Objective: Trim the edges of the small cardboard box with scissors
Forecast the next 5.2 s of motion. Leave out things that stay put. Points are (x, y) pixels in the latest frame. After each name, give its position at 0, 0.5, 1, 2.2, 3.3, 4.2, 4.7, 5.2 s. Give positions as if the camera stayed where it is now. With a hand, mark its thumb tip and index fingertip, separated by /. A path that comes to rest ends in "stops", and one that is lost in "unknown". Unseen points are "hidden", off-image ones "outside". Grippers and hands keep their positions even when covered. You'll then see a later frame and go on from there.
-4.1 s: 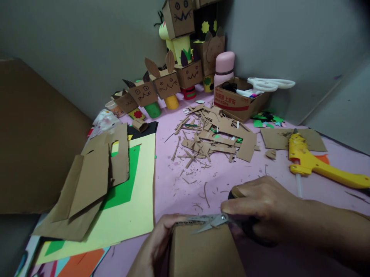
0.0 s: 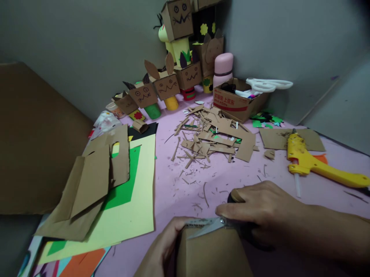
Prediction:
small brown cardboard box: hidden (216, 263) (214, 268) (207, 259) (208, 263) (210, 262) (212, 258) (213, 260)
right hand: (250, 219)/(224, 221) (254, 223)/(225, 222) (248, 224)/(218, 216) (251, 247)/(201, 221) (248, 240)/(212, 224) (250, 235)/(208, 221) (252, 234)/(209, 223) (245, 228)/(212, 221)

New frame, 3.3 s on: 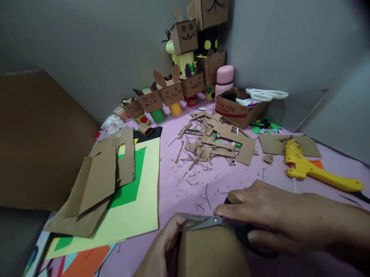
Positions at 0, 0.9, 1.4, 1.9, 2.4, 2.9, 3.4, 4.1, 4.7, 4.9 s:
small brown cardboard box: (211, 252) (213, 252) (214, 252) (215, 251) (214, 251) (200, 242) (176, 214) (170, 193) (168, 200) (168, 200)
black-handled scissors: (224, 221) (224, 222) (225, 222) (225, 221) (223, 220) (220, 179) (219, 184) (210, 176) (207, 194) (218, 185)
left hand: (193, 251)/(204, 224) (197, 248)/(203, 221) (198, 228)/(201, 213) (205, 263)/(205, 225) (194, 228)/(205, 229) outside/(191, 208) (178, 242)/(160, 194) (166, 211)/(175, 194) (177, 221)/(175, 214) (159, 220)/(161, 219)
right hand: (248, 236)/(215, 221) (250, 231)/(211, 218) (252, 231)/(211, 219) (246, 225)/(214, 218) (245, 225)/(214, 217) (223, 192)/(209, 190) (214, 197)/(206, 184) (222, 189)/(207, 169) (223, 202)/(202, 185) (217, 195)/(208, 175)

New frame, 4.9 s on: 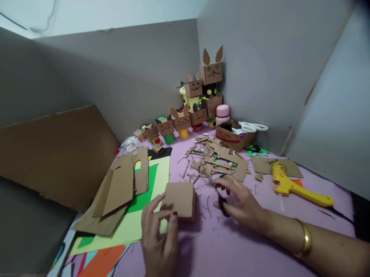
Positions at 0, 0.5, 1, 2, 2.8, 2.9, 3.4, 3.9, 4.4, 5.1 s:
small brown cardboard box: (179, 202) (189, 202) (200, 216) (188, 213) (189, 213) (190, 213) stops
black-handled scissors: (217, 192) (210, 198) (220, 190) (225, 222) (226, 227) (227, 228) (228, 226) stops
left hand: (173, 215)/(175, 213) (178, 203)/(173, 191) (198, 221)/(184, 199) (194, 220)/(174, 197) (196, 221)/(177, 197) (197, 222)/(179, 198) (197, 221)/(179, 198) (197, 220)/(179, 198) (197, 221)/(181, 198) (199, 222)/(182, 199)
right hand: (216, 200)/(210, 185) (206, 211)/(202, 190) (219, 208)/(210, 185) (232, 246)/(219, 223) (235, 251)/(222, 231) (235, 252)/(223, 232) (236, 250)/(222, 228) (232, 244)/(230, 232) (232, 243)/(231, 230) (230, 242)/(231, 230)

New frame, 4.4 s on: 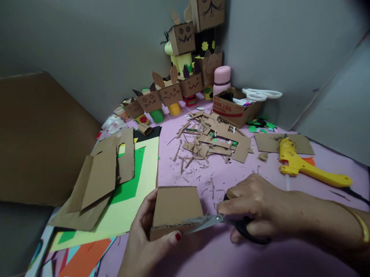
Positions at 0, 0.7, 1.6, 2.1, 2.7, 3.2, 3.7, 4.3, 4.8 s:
small brown cardboard box: (177, 212) (179, 212) (180, 212) (178, 209) (158, 198) (149, 193) (166, 200) (176, 217) (168, 202)
black-handled scissors: (224, 219) (224, 218) (223, 217) (219, 210) (219, 179) (213, 191) (212, 190) (213, 189) (223, 186)
left hand: (185, 227)/(167, 190) (187, 228)/(168, 192) (189, 229)/(169, 192) (183, 221)/(165, 189) (163, 204)/(140, 185) (163, 198)/(127, 186) (174, 218)/(147, 205) (184, 217)/(143, 199) (175, 212)/(145, 188)
right hand: (230, 242)/(228, 223) (227, 240)/(228, 223) (226, 234)/(220, 218) (228, 243)/(226, 227) (218, 161)/(207, 185) (217, 198)/(204, 184) (225, 193)/(209, 186) (226, 194)/(211, 188) (227, 209)/(212, 181)

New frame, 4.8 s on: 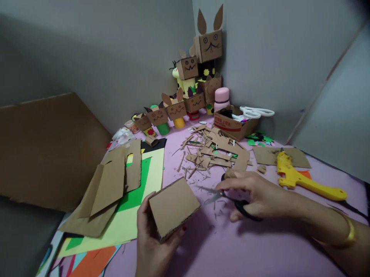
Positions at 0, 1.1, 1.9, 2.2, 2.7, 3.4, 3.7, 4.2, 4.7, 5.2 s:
small brown cardboard box: (174, 209) (184, 212) (185, 213) (187, 214) (190, 213) (191, 214) (192, 214) (192, 213) (197, 216) (196, 215)
black-handled scissors: (225, 195) (228, 217) (229, 215) (230, 216) (228, 218) (228, 219) (229, 219) (227, 218) (228, 222) (229, 221)
left hand: (180, 218)/(154, 194) (192, 223)/(166, 192) (193, 222)/(166, 193) (193, 224)/(168, 193) (197, 226)/(172, 193) (198, 227)/(173, 194) (199, 228)/(174, 194) (198, 228)/(173, 194) (205, 231)/(178, 198) (209, 225)/(179, 200)
right hand: (229, 217)/(215, 190) (233, 237)/(227, 221) (230, 221)/(226, 213) (231, 218)/(227, 211) (230, 224)/(223, 213) (229, 225)/(223, 215) (231, 225)/(224, 215) (230, 227)/(222, 214) (229, 232)/(221, 214) (245, 224)/(228, 221)

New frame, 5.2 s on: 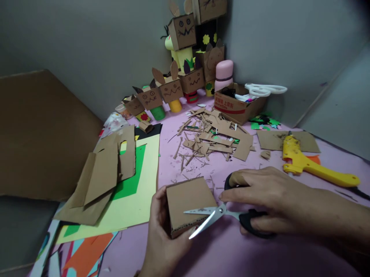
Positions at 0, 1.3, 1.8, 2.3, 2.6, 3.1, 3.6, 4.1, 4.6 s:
small brown cardboard box: (191, 206) (194, 208) (196, 210) (196, 208) (197, 209) (197, 210) (198, 210) (197, 208) (166, 196)
black-handled scissors: (227, 212) (225, 218) (225, 221) (224, 218) (223, 222) (223, 224) (222, 225) (220, 203) (222, 177)
left hand: (205, 217)/(172, 190) (203, 229)/(174, 190) (204, 232)/(176, 189) (202, 230)/(175, 188) (203, 233)/(174, 190) (203, 233)/(175, 191) (207, 231)/(178, 190) (205, 230)/(175, 189) (174, 204)/(141, 186)
right hand: (244, 214)/(226, 211) (239, 209)/(221, 210) (234, 210)/(220, 210) (226, 206)/(220, 205) (231, 212)/(223, 213) (230, 216)/(219, 211) (230, 216)/(219, 216) (227, 222)/(216, 208) (219, 193)/(212, 182)

